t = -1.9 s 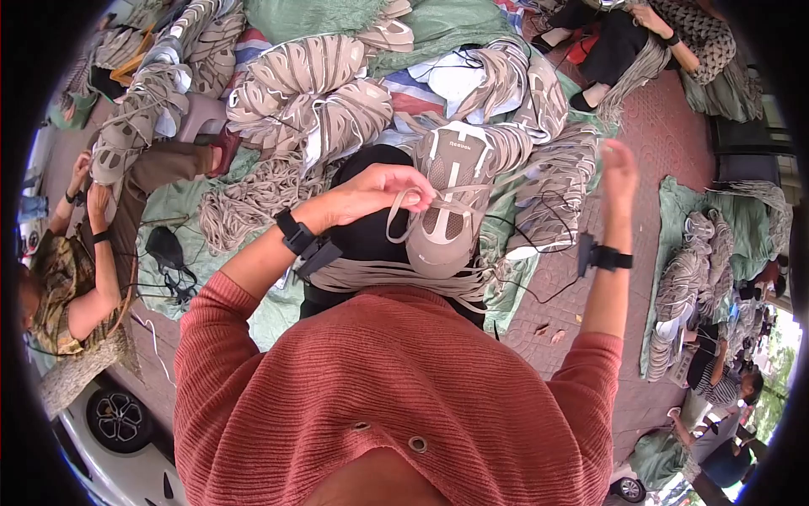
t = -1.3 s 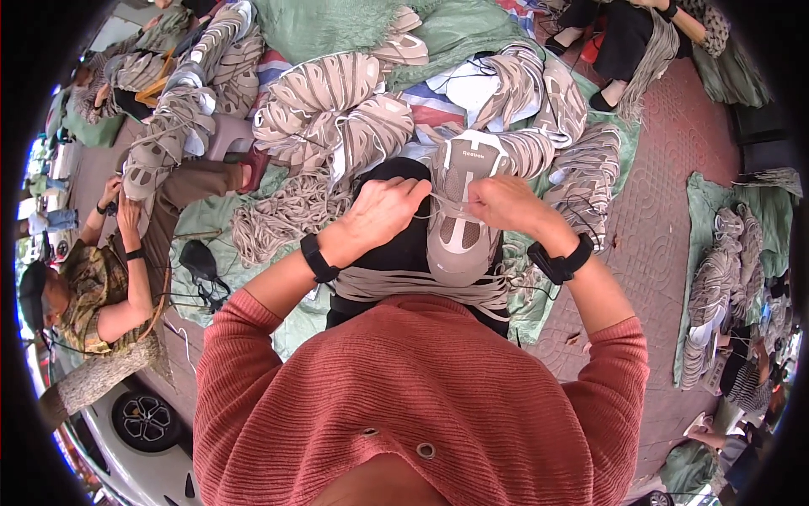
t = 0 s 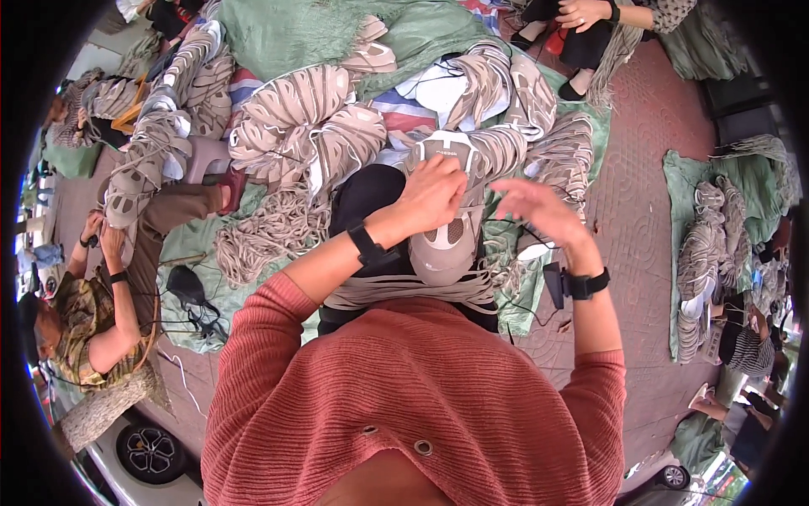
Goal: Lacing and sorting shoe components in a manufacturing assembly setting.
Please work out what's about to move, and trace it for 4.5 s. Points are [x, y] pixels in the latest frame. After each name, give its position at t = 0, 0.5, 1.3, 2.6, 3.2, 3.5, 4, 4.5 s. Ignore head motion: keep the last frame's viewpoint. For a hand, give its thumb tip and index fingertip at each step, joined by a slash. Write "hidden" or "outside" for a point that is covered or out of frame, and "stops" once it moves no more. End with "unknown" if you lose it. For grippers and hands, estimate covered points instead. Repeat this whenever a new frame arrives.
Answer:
beige flat shoelace: [465, 210] [368, 191] [449, 209] [436, 194] [417, 194] [408, 195] [349, 183] [438, 208]
left hand: [457, 196]/[457, 187] [225, 164]/[228, 150] [447, 191]/[455, 176] [430, 201]/[440, 197] [443, 198]/[438, 191] [357, 60]/[362, 55] [99, 84]/[95, 93] [424, 199]/[429, 192]
right hand: [511, 208]/[493, 188] [513, 212]/[501, 206] [462, 221]/[457, 234] [447, 199]/[455, 172] [450, 208]/[442, 196] [468, 211]/[472, 205] [464, 208]/[458, 197] [469, 217]/[463, 212]

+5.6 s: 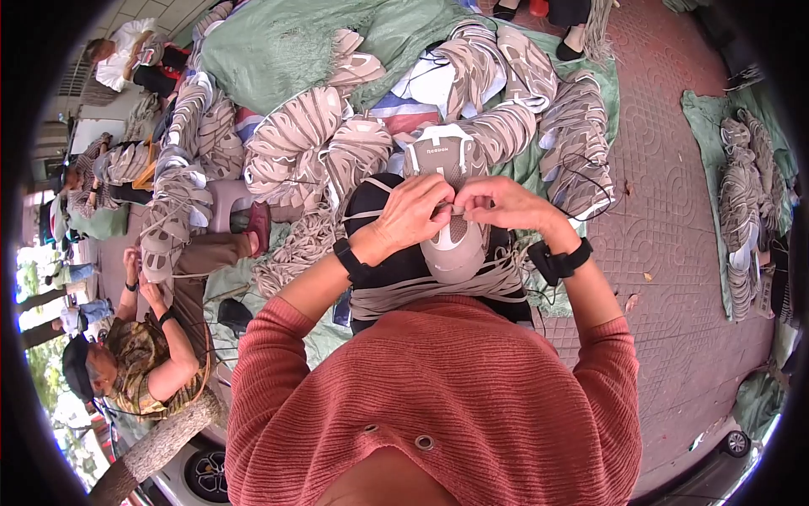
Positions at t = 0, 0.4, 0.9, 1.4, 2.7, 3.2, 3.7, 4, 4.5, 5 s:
taupe shoe upper with white trim: [449, 205] [448, 202] [450, 202] [452, 203] [389, 238] stops
beige flat shoelace: [451, 210] [450, 201] [447, 203] [435, 196] [366, 203] [328, 229] [321, 234] [322, 235] [359, 127] [346, 134]
left hand: [444, 206]/[445, 198] [436, 201]/[434, 190] [439, 184]/[428, 182] [431, 155]/[410, 166] [125, 278]/[121, 266] [110, 236]/[113, 224] [162, 205]/[166, 200] [237, 146]/[243, 144] [304, 48]/[335, 34] [270, 56]/[273, 54]
right hand: [473, 216]/[467, 210] [469, 192]/[473, 191] [486, 198]/[482, 191] [489, 197]/[471, 189] unknown

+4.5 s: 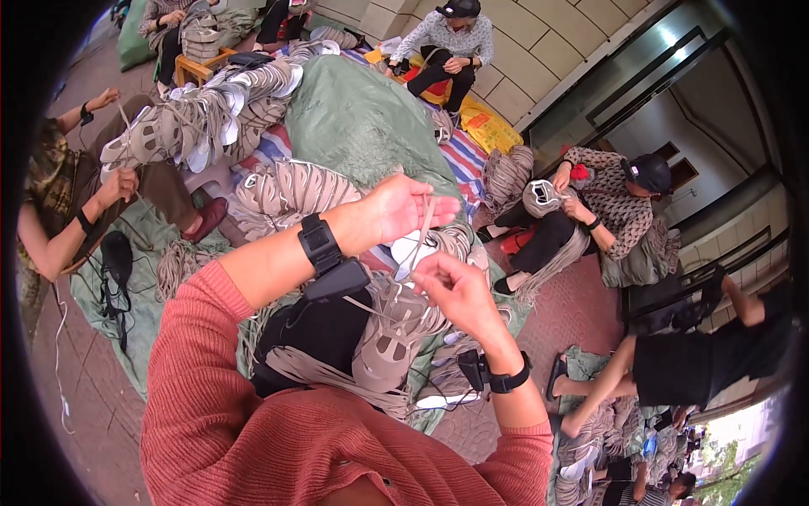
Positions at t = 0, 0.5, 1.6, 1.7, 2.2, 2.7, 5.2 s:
beige flat shoelace: [415, 257] [397, 251] [385, 281] [385, 284] [389, 283] [395, 277] [412, 341]
left hand: [428, 187]/[444, 196] [413, 168]/[415, 169] [426, 229]/[427, 228] [424, 230]/[424, 227] [431, 225]/[434, 225] [432, 221]/[434, 230] [290, 196]/[297, 195]
right hand: [420, 275]/[419, 274] [416, 286]/[415, 279] [443, 231]/[440, 218] [433, 231]/[435, 223] [442, 226]/[440, 215] [447, 227]/[439, 212] [684, 401]/[684, 395]

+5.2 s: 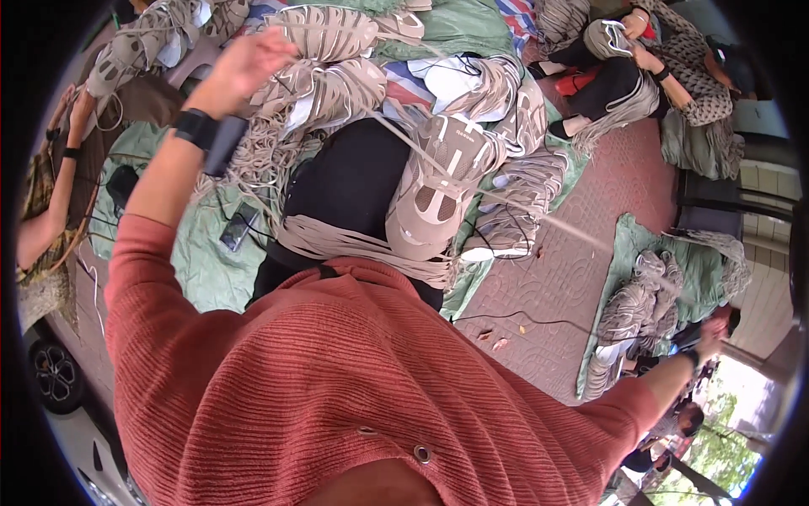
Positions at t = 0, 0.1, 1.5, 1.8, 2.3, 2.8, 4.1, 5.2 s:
taupe shoe upper with white trim: [442, 187] [442, 187] [442, 187] [442, 187] [437, 184] [432, 186] [423, 185] [421, 184]
beige flat shoelace: [455, 183] [444, 178] [405, 174] [396, 190] [421, 182] [427, 173] [431, 176] [480, 205]
left hand: [282, 39]/[293, 36] [183, 51]/[194, 42] [376, 166]/[373, 173] [358, 185]/[356, 180] [411, 185]/[414, 181] [410, 170]/[410, 162] [421, 165]/[413, 166] [416, 168]/[422, 156]
right hand: [722, 328]/[724, 322] [677, 326]/[675, 322] [430, 197]/[424, 205] [429, 204]/[429, 215] [431, 194]/[426, 206] [439, 170]/[435, 162] [464, 153]/[453, 160] [677, 271]/[680, 257]

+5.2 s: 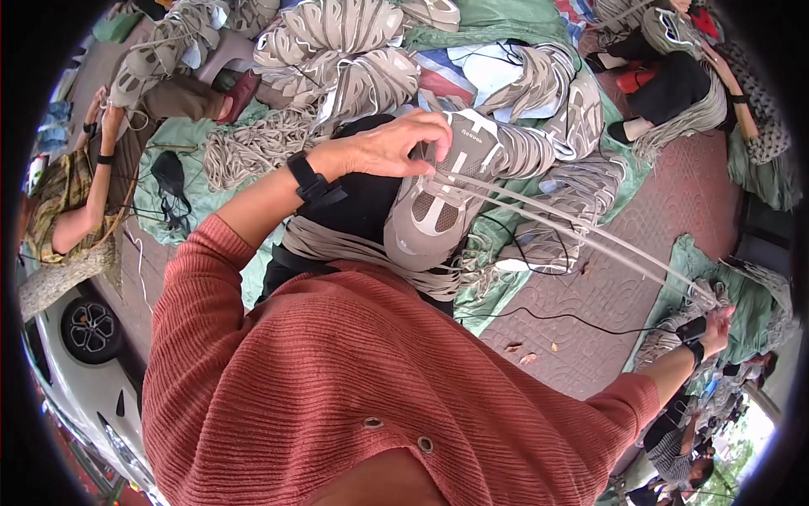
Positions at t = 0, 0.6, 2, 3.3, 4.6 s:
beige flat shoelace: [531, 209] [474, 186] [420, 162] [447, 192] [398, 144]
left hand: [430, 174]/[436, 161] [460, 174]/[458, 164] [333, 113]/[325, 110] [453, 163]/[467, 165] [255, 6]/[266, 6]
right hand: [725, 320]/[732, 304] [571, 195]/[562, 183] [476, 198]/[477, 196] [468, 202]/[483, 186] [478, 212]/[474, 202]

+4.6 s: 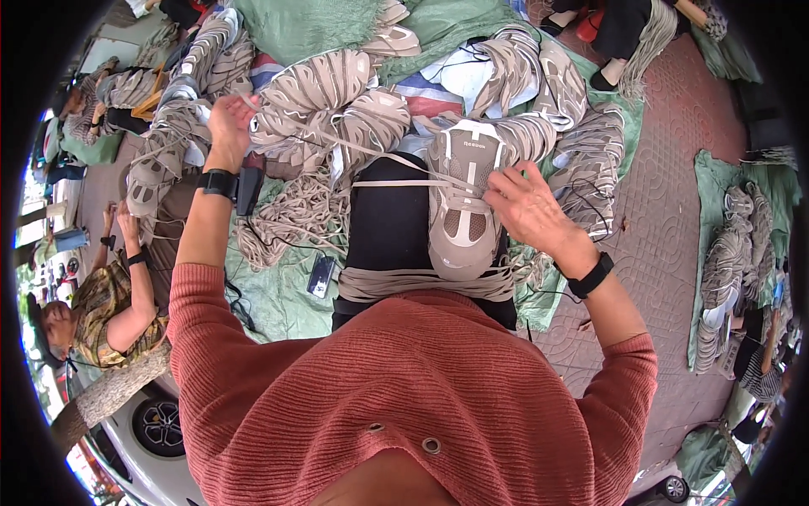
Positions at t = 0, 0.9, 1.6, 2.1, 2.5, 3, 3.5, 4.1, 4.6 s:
beige flat shoelace: [411, 175] [472, 188] [466, 202] [475, 193] [472, 199] [471, 189] [470, 193] [476, 186] [476, 190]
left hand: [231, 97]/[241, 94] [468, 190]/[469, 182] [456, 197]/[461, 190] [460, 194]/[465, 186] [455, 191]/[460, 183] [460, 193]/[466, 185] [457, 188]/[460, 181] [457, 192]/[462, 184] [454, 184]/[452, 175]
right hand: [503, 209]/[496, 201] [491, 195]/[497, 183] [483, 226]/[485, 219] [501, 188]/[498, 176] [493, 207]/[490, 205] [494, 187]/[490, 182] [483, 196]/[476, 192] [491, 170]/[499, 171] [500, 181]/[497, 197]

